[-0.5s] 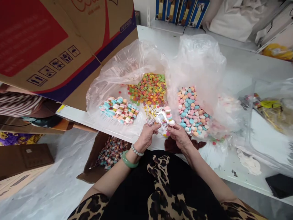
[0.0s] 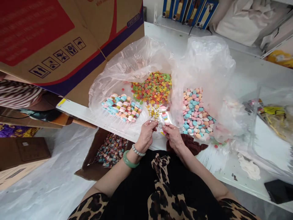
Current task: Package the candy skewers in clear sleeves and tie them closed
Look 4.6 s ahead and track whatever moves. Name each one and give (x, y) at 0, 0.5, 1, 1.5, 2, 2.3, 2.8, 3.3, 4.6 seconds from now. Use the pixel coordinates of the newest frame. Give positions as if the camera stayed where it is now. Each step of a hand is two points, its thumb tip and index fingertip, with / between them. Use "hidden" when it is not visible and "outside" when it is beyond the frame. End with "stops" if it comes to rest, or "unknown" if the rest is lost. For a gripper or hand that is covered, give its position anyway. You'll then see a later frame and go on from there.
clear printed plastic sleeve: (160, 124) (162, 126) (160, 124) (159, 125) (158, 124) (155, 125) (158, 123) (159, 122) (156, 117)
left hand: (159, 121)/(156, 124) (163, 122)/(161, 124) (158, 119)/(156, 122) (154, 117)/(151, 120) (151, 117)/(152, 117) (144, 115)/(146, 116) (157, 119)/(156, 121) (157, 118)/(157, 122) (151, 114)/(150, 118)

